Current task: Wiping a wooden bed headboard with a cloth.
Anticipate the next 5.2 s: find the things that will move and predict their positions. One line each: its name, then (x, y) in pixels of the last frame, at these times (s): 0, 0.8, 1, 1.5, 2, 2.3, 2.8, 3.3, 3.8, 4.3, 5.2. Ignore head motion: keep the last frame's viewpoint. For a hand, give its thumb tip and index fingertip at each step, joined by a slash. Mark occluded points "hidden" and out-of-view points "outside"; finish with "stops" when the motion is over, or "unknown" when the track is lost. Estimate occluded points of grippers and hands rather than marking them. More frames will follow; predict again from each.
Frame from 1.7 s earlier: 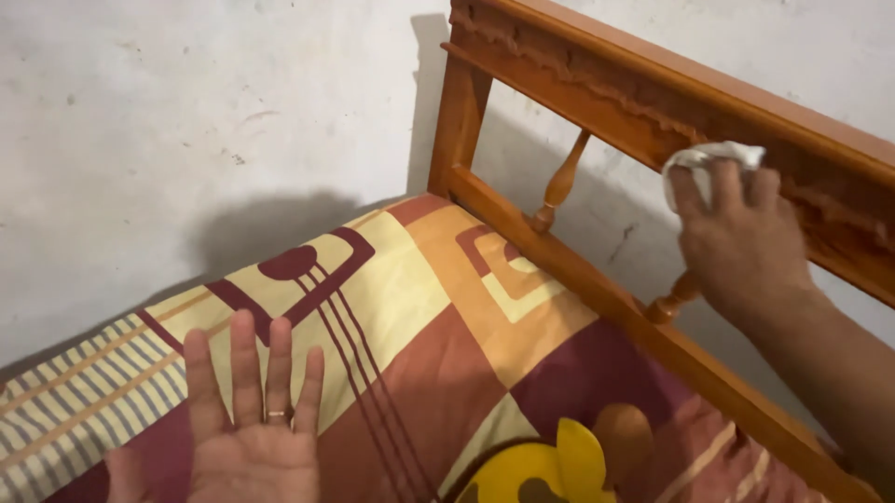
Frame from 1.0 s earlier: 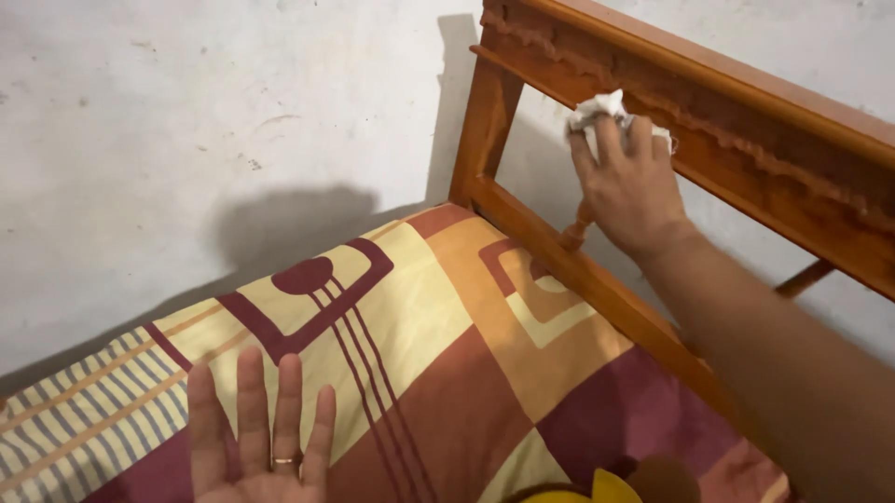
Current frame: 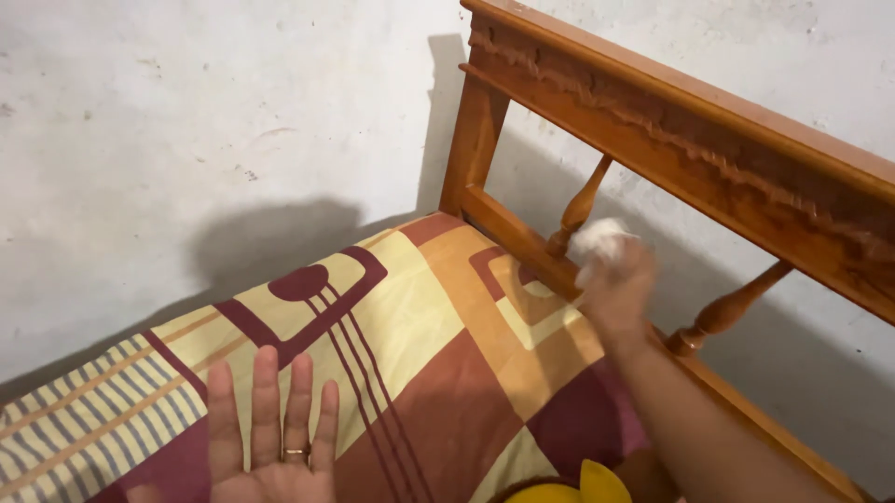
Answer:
white cleaning cloth: (598, 246) (574, 241) (565, 258) (697, 370) (757, 288) (697, 361) (795, 452) (696, 365) (754, 414) (700, 365) (781, 435)
left hand: (144, 477)/(222, 364) (163, 465)/(247, 354) (172, 453)/(246, 357) (176, 464)/(271, 366) (243, 439)/(299, 357) (246, 447)/(329, 357) (237, 445)/(324, 359) (263, 433)/(329, 354) (278, 422)/(324, 355) (269, 430)/(327, 348) (284, 444)/(340, 352)
right hand: (596, 255)/(599, 240) (565, 231)/(590, 221) (563, 261)/(581, 246) (711, 359)/(718, 355) (731, 284)/(768, 282) (682, 358)/(720, 357) (790, 487)/(810, 456) (690, 404)/(714, 359) (776, 441)/(778, 400) (682, 377)/(695, 356) outside/(766, 444)

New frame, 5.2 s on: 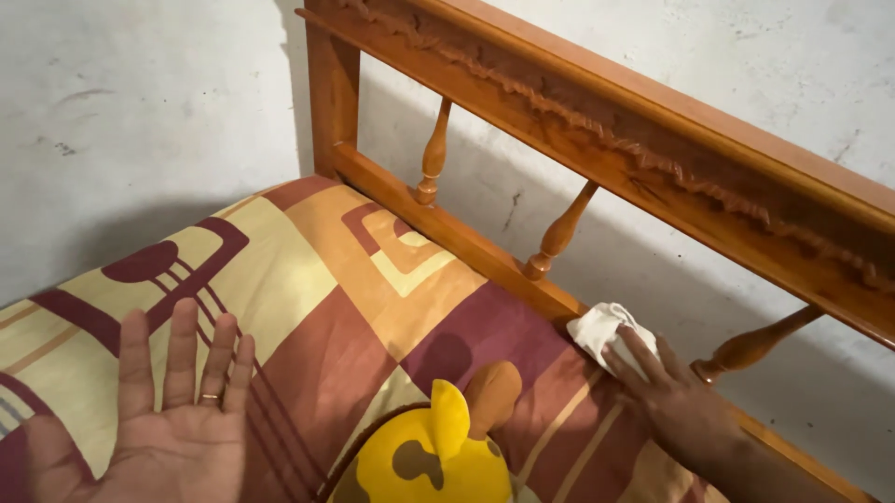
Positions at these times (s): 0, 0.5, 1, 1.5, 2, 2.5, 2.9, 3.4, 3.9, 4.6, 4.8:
white cleaning cloth: (610, 335) (554, 291) (620, 338) (842, 401) (742, 417) (797, 460) (590, 338) (445, 221) (448, 217) (477, 231) (470, 224)
left hand: (39, 407)/(139, 313) (41, 414)/(159, 308) (28, 417)/(149, 311) (139, 389)/(172, 308) (175, 375)/(181, 331) (129, 393)/(159, 321) (24, 409)/(129, 315) (41, 429)/(128, 329) (17, 428)/(109, 319) (27, 426)/(117, 315) (26, 429)/(112, 319)
right hand: (625, 398)/(599, 344) (555, 332)/(545, 292) (646, 404)/(619, 351) (793, 445)/(793, 418) (750, 484)/(735, 447) outside/(815, 461) (604, 366)/(609, 334) (450, 254)/(448, 210) (445, 235)/(458, 200) (473, 263)/(489, 223) (475, 252)/(475, 219)

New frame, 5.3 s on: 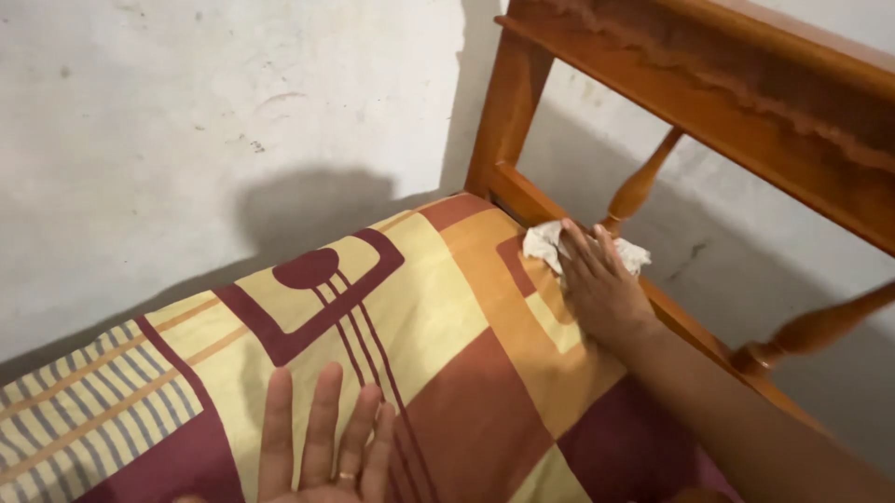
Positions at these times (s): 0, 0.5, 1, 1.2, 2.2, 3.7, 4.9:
white cleaning cloth: (576, 247) (526, 187) (556, 225) (641, 293) (782, 379) outside hidden
left hand: (209, 478)/(279, 382) (233, 462)/(263, 397) outside/(255, 387) (188, 500)/(288, 382) (256, 476)/(328, 377) (323, 386)/(329, 346) (387, 435)/(388, 370)
right hand: (567, 291)/(561, 246) (503, 223)/(496, 189) (551, 276)/(543, 236) (644, 353)/(626, 306) (793, 363)/(785, 366) outside outside

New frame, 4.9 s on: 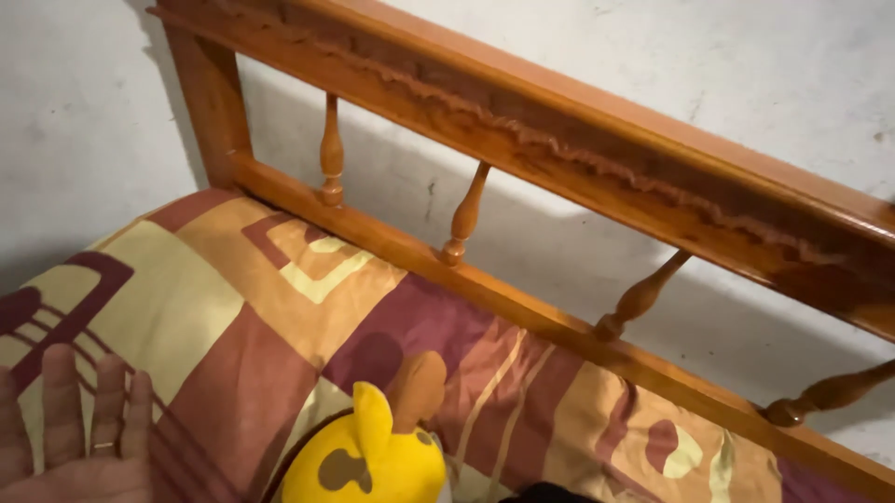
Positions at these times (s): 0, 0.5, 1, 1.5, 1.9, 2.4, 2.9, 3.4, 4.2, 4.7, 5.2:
white cleaning cloth: hidden (607, 99) (659, 122) (526, 71) (695, 124) (843, 191) outside outside outside outside outside
left hand: outside/(3, 381) (34, 419)/(29, 378) outside (38, 433)/(38, 387) (75, 405)/(84, 377) (61, 405)/(66, 365) (456, 362)/(496, 327) outside outside/(844, 226) outside/(839, 220) outside/(834, 224)
right hand: (833, 155)/(836, 183) (612, 79)/(614, 111) (598, 176)/(620, 111) (456, 60)/(472, 44) (698, 155)/(717, 138) (858, 204)/(844, 229) (830, 190)/(820, 230) outside outside outside outside

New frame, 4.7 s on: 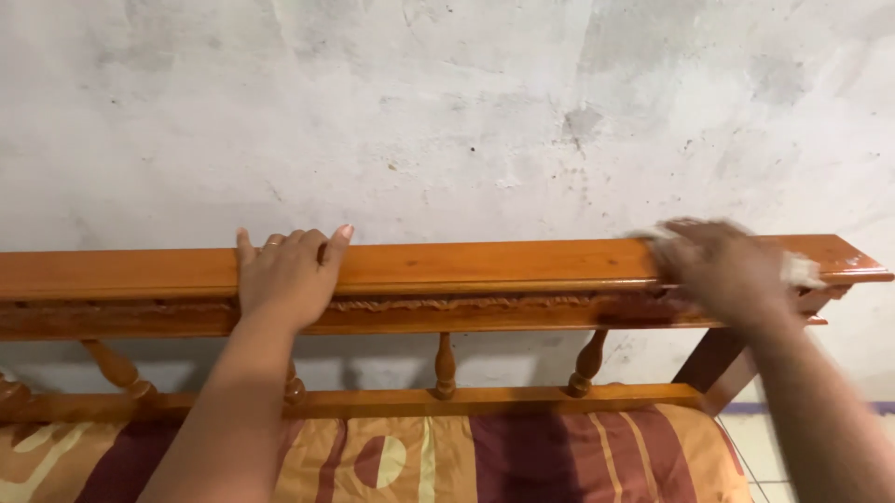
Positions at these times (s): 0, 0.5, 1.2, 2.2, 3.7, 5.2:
white cleaning cloth: (755, 260) (749, 277) (829, 281) (836, 339) (621, 378) (458, 253)
right hand: (655, 250)/(666, 236) (687, 251)/(691, 232) (821, 291)/(842, 276) (755, 342)/(815, 327) (622, 399)/(626, 388) (407, 269)/(420, 247)

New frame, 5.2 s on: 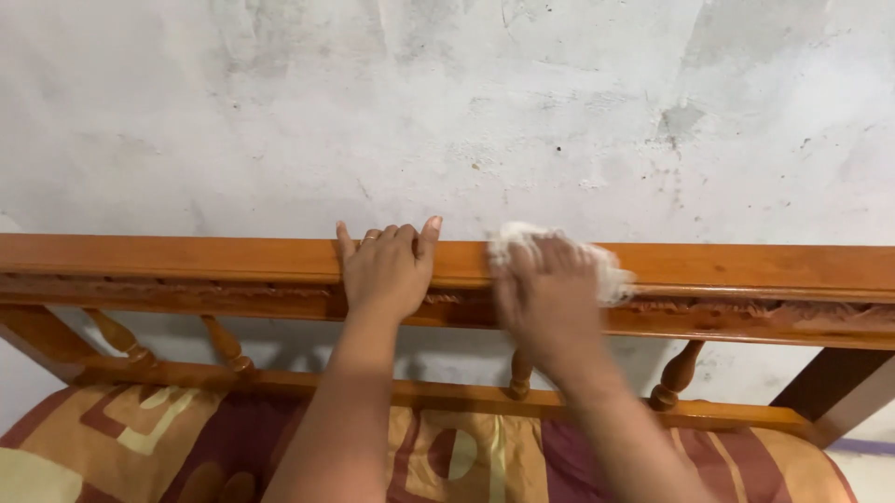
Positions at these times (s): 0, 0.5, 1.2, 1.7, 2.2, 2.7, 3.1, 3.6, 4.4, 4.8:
white cleaning cloth: (559, 258) (814, 278) (556, 261) outside (806, 296) (850, 264) (613, 261) outside (746, 299) (894, 281)
right hand: (506, 271)/(518, 249) (764, 271)/(768, 265) (507, 270)/(523, 243) outside (843, 261)/(846, 284) (861, 252)/(880, 229) (617, 286)/(612, 268) outside (738, 256)/(744, 259) (891, 242)/outside

